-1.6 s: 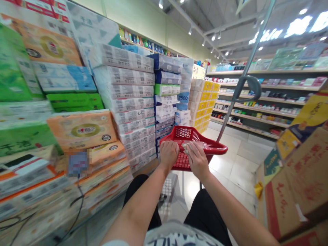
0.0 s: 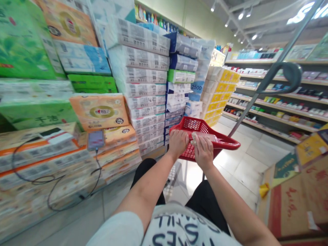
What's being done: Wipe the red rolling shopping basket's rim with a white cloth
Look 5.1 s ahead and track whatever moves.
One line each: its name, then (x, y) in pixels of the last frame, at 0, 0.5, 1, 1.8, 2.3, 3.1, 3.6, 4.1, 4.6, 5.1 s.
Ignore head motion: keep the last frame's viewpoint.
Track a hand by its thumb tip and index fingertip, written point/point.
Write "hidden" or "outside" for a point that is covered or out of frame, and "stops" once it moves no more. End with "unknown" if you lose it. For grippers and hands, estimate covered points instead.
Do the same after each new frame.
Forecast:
white cloth: (194, 139) (194, 140) (199, 138) (201, 140) (210, 140) (208, 141) (206, 139) (195, 136) (190, 138) (191, 139)
right hand: (197, 144)/(196, 134) (198, 143)/(197, 134) (202, 143)/(201, 135) (205, 145)/(203, 137) (211, 143)/(211, 137) (208, 143)/(208, 137) (204, 142)/(204, 135) (197, 142)/(195, 134) (193, 144)/(190, 135) (193, 144)/(191, 136)

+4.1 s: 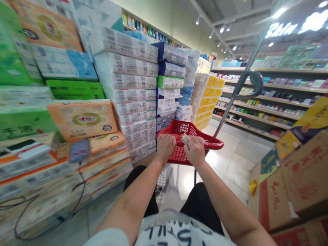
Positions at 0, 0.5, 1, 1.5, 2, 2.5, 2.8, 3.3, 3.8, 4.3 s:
white cloth: (186, 140) (181, 142) (182, 143) (185, 139) (188, 137) (186, 142) (186, 141) (183, 142) (177, 143) (181, 140)
left hand: (175, 140)/(175, 140) (175, 140)/(174, 141) (175, 140)/(175, 141) (176, 140)/(176, 141) (176, 140)/(176, 141) (176, 140)/(176, 140) (176, 140)/(176, 141) (176, 140)/(176, 141) (175, 140)/(177, 134) (176, 140)/(178, 135)
right hand: (188, 145)/(186, 138) (184, 148)/(181, 139) (185, 148)/(182, 140) (187, 144)/(185, 139) (190, 144)/(187, 137) (191, 148)/(186, 139) (189, 145)/(185, 138) (186, 145)/(183, 137) (181, 147)/(178, 138) (184, 144)/(182, 137)

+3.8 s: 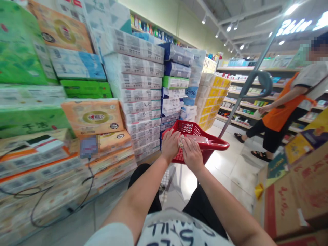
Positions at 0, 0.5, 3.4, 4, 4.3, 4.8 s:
white cloth: (181, 142) (185, 140) (190, 143) (184, 140) (182, 139) (181, 141)
right hand: (185, 147)/(182, 137) (188, 144)/(186, 137) (191, 149)/(191, 140) unknown

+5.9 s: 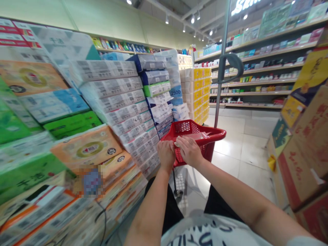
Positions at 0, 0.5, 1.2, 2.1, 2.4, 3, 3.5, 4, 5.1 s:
white cloth: (177, 143) (182, 144) (186, 136) (179, 136) (179, 132) (175, 144) (178, 145) (179, 143) (177, 145)
left hand: (172, 144)/(173, 144) (171, 144)/(173, 143) (170, 145)/(172, 144) (168, 144)/(168, 141) (185, 145)/(182, 133) (177, 147)/(176, 139) (176, 144)/(175, 142) (176, 139)/(174, 143) (175, 143)/(174, 142)
right hand: (182, 148)/(176, 141) (187, 148)/(181, 141) (188, 139)/(185, 134) (181, 139)/(179, 137) (183, 135)/(179, 123) (192, 146)/(190, 139) stops

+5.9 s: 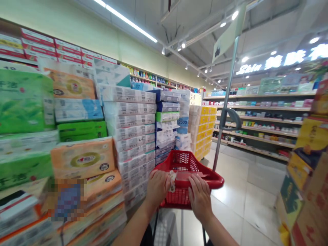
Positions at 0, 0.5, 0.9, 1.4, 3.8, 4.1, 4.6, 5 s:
white cloth: (172, 180) (171, 184) (178, 185) (190, 170) (193, 168) (195, 169) (196, 172) (196, 172)
red rolling shopping basket: (184, 178) (183, 171) (190, 170) (203, 162) (204, 166) stops
left hand: (168, 179)/(170, 179) (166, 184)/(170, 181) (171, 186)/(177, 182) (188, 168)/(189, 167) (193, 168)/(192, 169) (195, 168)/(190, 169) (196, 170)/(191, 173) (196, 170)/(191, 172)
right hand: (192, 188)/(189, 178) (193, 194)/(190, 181) (202, 200)/(197, 187) (209, 171)/(207, 165) (207, 172)/(210, 165) (212, 174)/(211, 168) (215, 176)/(213, 170) (215, 177)/(214, 170)

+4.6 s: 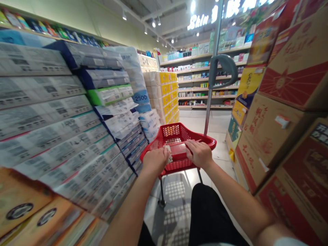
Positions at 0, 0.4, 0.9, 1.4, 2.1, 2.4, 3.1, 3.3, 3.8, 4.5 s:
white cloth: (168, 153) (168, 153) (165, 155) (169, 157) (170, 158) (173, 159) (172, 162) (174, 163) (170, 158) (162, 162)
red rolling shopping basket: (176, 146) (176, 146) (177, 147) (177, 149) (178, 149) (179, 149) (180, 150) (180, 151) (180, 154) (183, 152)
left hand: (167, 152)/(163, 156) (167, 152)/(163, 155) (164, 153)/(160, 157) (167, 154)/(164, 158) (167, 157)/(165, 161) (169, 157)/(167, 159) (170, 162)/(167, 160) (172, 162)/(168, 162) (170, 160)/(169, 155) (161, 168)/(158, 154)
right hand: (187, 149)/(184, 143) (187, 150)/(185, 144) (188, 150)/(185, 144) (189, 151)/(187, 144) (192, 154)/(189, 146) (194, 154)/(190, 147) (196, 156)/(192, 149) (196, 156)/(192, 149) (173, 160)/(169, 147) (171, 171)/(163, 167)

